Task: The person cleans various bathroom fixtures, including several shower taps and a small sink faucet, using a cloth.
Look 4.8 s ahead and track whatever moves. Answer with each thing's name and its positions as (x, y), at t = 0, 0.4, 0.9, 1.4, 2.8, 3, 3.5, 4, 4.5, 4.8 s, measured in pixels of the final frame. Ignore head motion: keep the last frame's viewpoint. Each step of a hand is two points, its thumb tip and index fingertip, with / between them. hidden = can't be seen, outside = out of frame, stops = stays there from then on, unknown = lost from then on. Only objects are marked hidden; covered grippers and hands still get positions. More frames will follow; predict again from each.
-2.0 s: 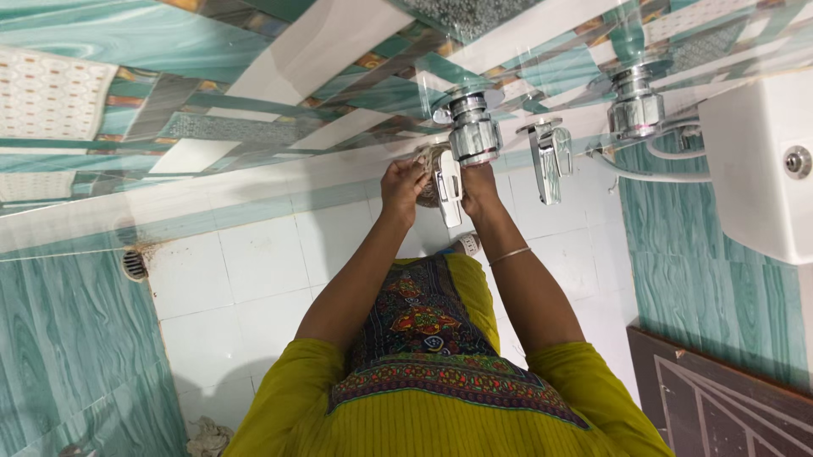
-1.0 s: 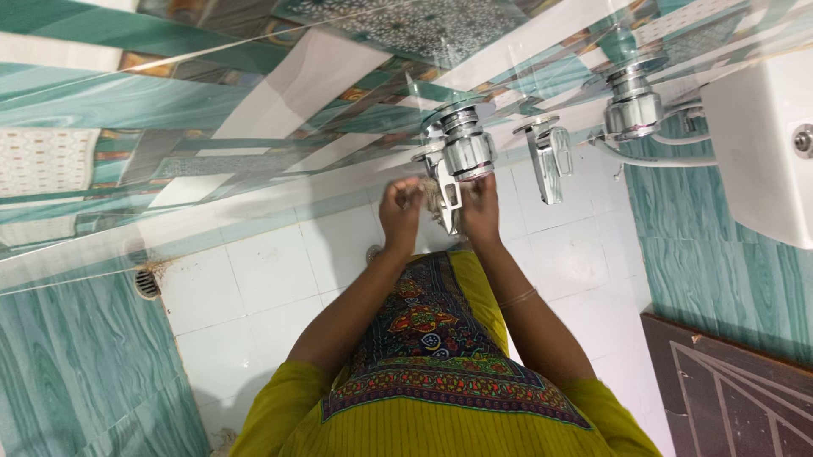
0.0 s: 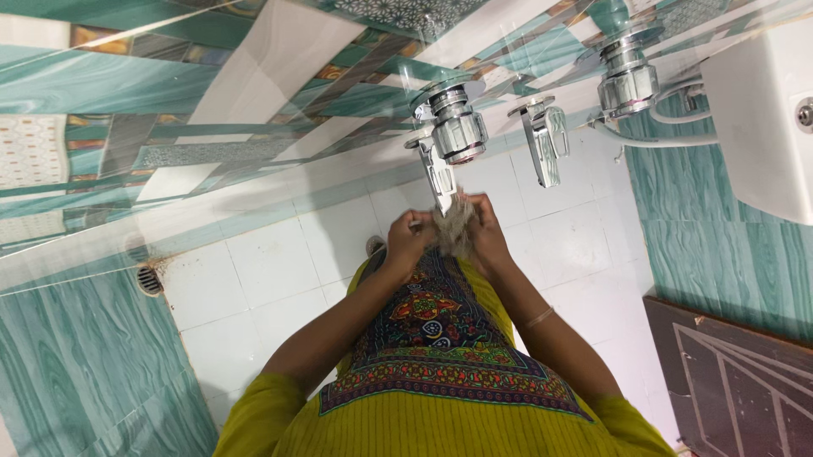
frayed beige cloth: (452, 226) (439, 176) (426, 151) (438, 196) (408, 213) (420, 223) (529, 238) (461, 186) (469, 185) (452, 192)
left hand: (436, 223)/(432, 218) (411, 181)/(406, 164) (433, 188)/(411, 155) (427, 224)/(417, 204) (395, 207)/(388, 193) (410, 227)/(402, 214) (483, 257)/(480, 244) (449, 184)/(447, 171) (458, 198)/(454, 190) (445, 191)/(441, 181)
right hand: (464, 213)/(459, 204) (467, 187)/(458, 155) (442, 192)/(425, 164) (438, 234)/(429, 225) (415, 194)/(409, 191) (424, 207)/(419, 204) (535, 241)/(568, 217) (468, 164)/(477, 157) (474, 183)/(495, 174) (454, 179)/(460, 167)

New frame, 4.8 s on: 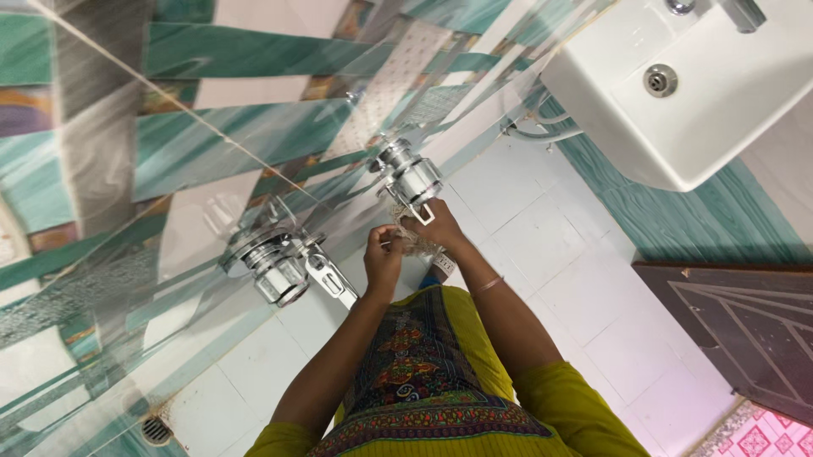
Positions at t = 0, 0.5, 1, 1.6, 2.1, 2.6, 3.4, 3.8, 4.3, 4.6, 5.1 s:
frayed beige cloth: (408, 234) (430, 245) (465, 280) (526, 339) (483, 363) (509, 246) (485, 70) (558, 136) (523, 109) (546, 130) (574, 168)
left hand: (399, 235)/(394, 227) (410, 250)/(409, 242) (439, 288)/(419, 243) (483, 354)/(497, 320) (435, 370)/(443, 328) (436, 279)/(425, 243) (474, 88)/(467, 47) (515, 168)/(495, 146) (495, 120)/(480, 93) (521, 142)/(515, 137) (555, 177)/(548, 173)
right hand: (405, 221)/(409, 208) (433, 232)/(425, 231) (469, 294)/(489, 275) (545, 354)/(575, 331) (523, 382)/(557, 354) (566, 257)/(606, 237) (506, 61)/(491, 34) (594, 122)/(653, 84) (549, 100)/(534, 63) (571, 108)/(562, 75) (588, 154)/(571, 135)

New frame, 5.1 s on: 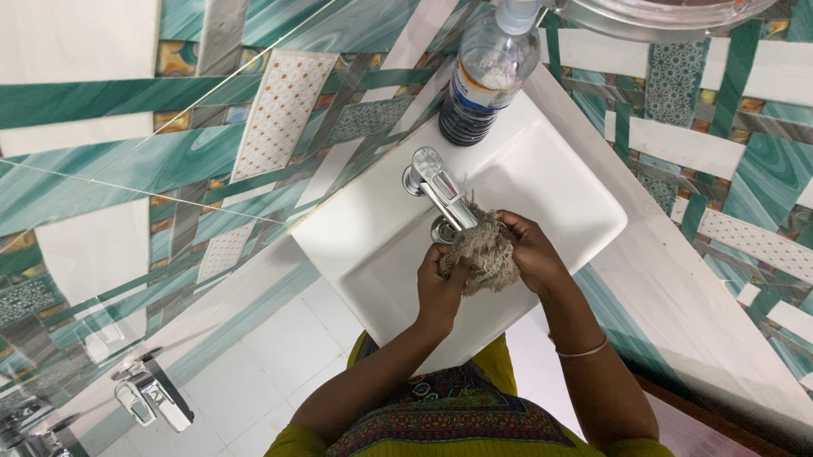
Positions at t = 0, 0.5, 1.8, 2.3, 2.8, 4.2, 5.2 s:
frayed beige cloth: (483, 251) (388, 190) (407, 170) (487, 234) (435, 175) (449, 218) (439, 227)
left hand: (464, 258)/(459, 253) (388, 203)/(368, 180) (395, 178)/(389, 144) (436, 259)/(427, 229) (413, 193)/(397, 149) (430, 210)/(416, 204) (431, 238)/(437, 223)
right hand: (497, 239)/(483, 220) (457, 172)/(458, 151) (426, 158)/(416, 134) (530, 231)/(539, 202) (465, 184)/(437, 129) (450, 169)/(432, 164) (444, 214)/(467, 187)

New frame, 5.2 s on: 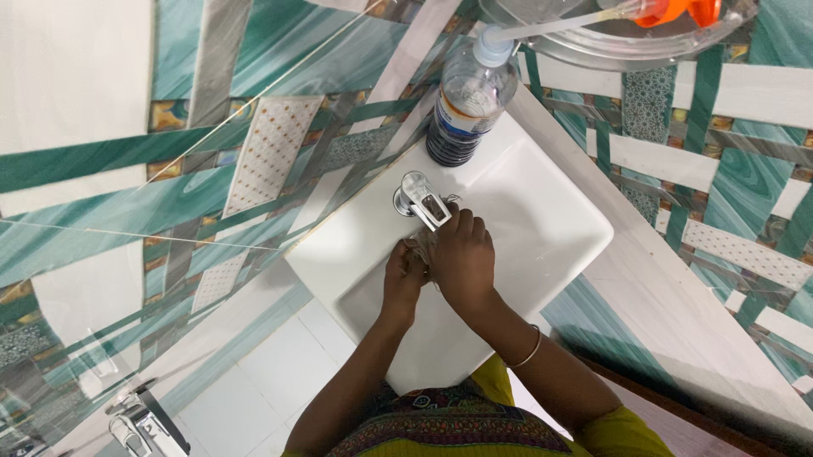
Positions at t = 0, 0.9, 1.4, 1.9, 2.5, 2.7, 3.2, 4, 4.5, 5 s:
frayed beige cloth: (426, 245) (422, 240) (439, 243) (416, 254) (444, 286) (465, 294) (411, 191) (428, 202) (409, 183) (447, 248)
left hand: (419, 256)/(424, 241) (425, 251)/(425, 242) (416, 236)/(411, 225) (410, 256)/(410, 243) (423, 278)/(422, 268) (415, 296)/(412, 283) (408, 212)/(385, 182) (428, 231)/(408, 202) (408, 208)/(391, 182) (435, 270)/(412, 236)
right hand: (430, 233)/(450, 206) (422, 228)/(449, 210) (434, 207)/(421, 211) (422, 233)/(431, 211) (444, 256)/(444, 247) (488, 279)/(509, 266) (425, 196)/(415, 172) (434, 211)/(423, 181) (417, 178)/(401, 169) (454, 235)/(440, 221)

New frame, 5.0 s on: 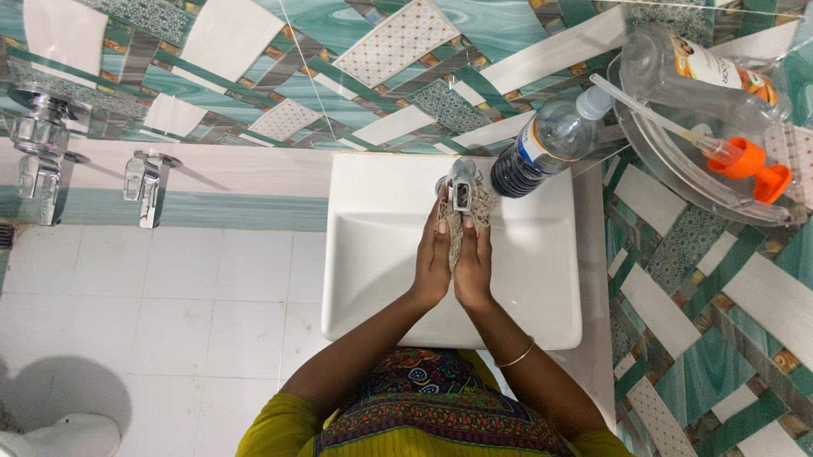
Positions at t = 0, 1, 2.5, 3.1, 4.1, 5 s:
frayed beige cloth: (459, 226) (468, 254) (453, 223) (451, 231) (445, 233) (467, 273)
left hand: (441, 226)/(443, 192) (450, 230)/(436, 235) (455, 226)/(440, 193) (443, 256)/(442, 254) (440, 260)/(431, 248) (450, 266)/(428, 270)
right hand: (470, 224)/(466, 210) (497, 234)/(523, 219) (464, 198)/(449, 198) (442, 225)/(465, 226) (441, 227)/(465, 225) (484, 258)/(503, 243)

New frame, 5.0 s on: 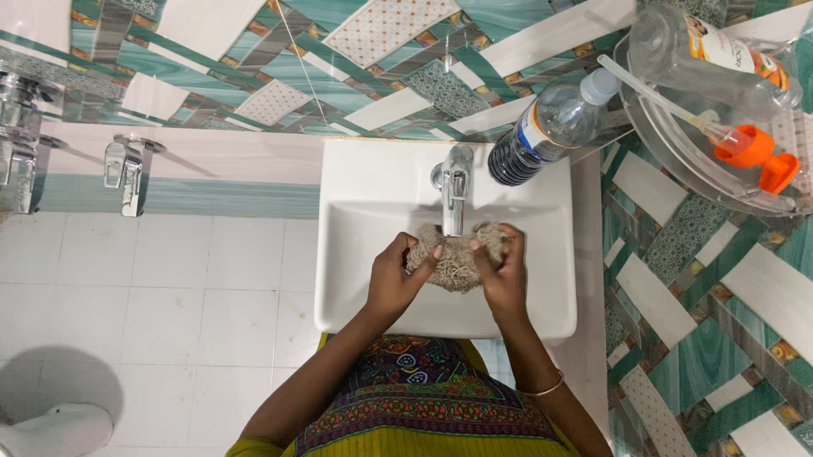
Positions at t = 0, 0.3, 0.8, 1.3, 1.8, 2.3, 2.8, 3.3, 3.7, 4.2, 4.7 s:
frayed beige cloth: (456, 258) (496, 160) (451, 153) (458, 191) (453, 238) (438, 224) (427, 226) (414, 279) (391, 341) (343, 399) (355, 389)
left hand: (438, 251)/(415, 255) (457, 173)/(428, 149) (444, 165)/(440, 140) (447, 206)/(445, 189) (441, 254)/(435, 232) (425, 235)/(417, 211) (420, 233)/(416, 218) (406, 295)/(399, 269) (393, 353)/(378, 323) (336, 425)/(317, 375) (337, 437)/(342, 397)
right hand: (474, 243)/(494, 226) (530, 183)/(536, 154) (462, 164)/(465, 134) (468, 203)/(480, 170) (464, 239)/(466, 212) (442, 224)/(440, 199) (435, 231)/(432, 211) (425, 290)/(420, 264) (395, 348)/(399, 325) (352, 391)/(348, 362) (366, 360)/(361, 334)

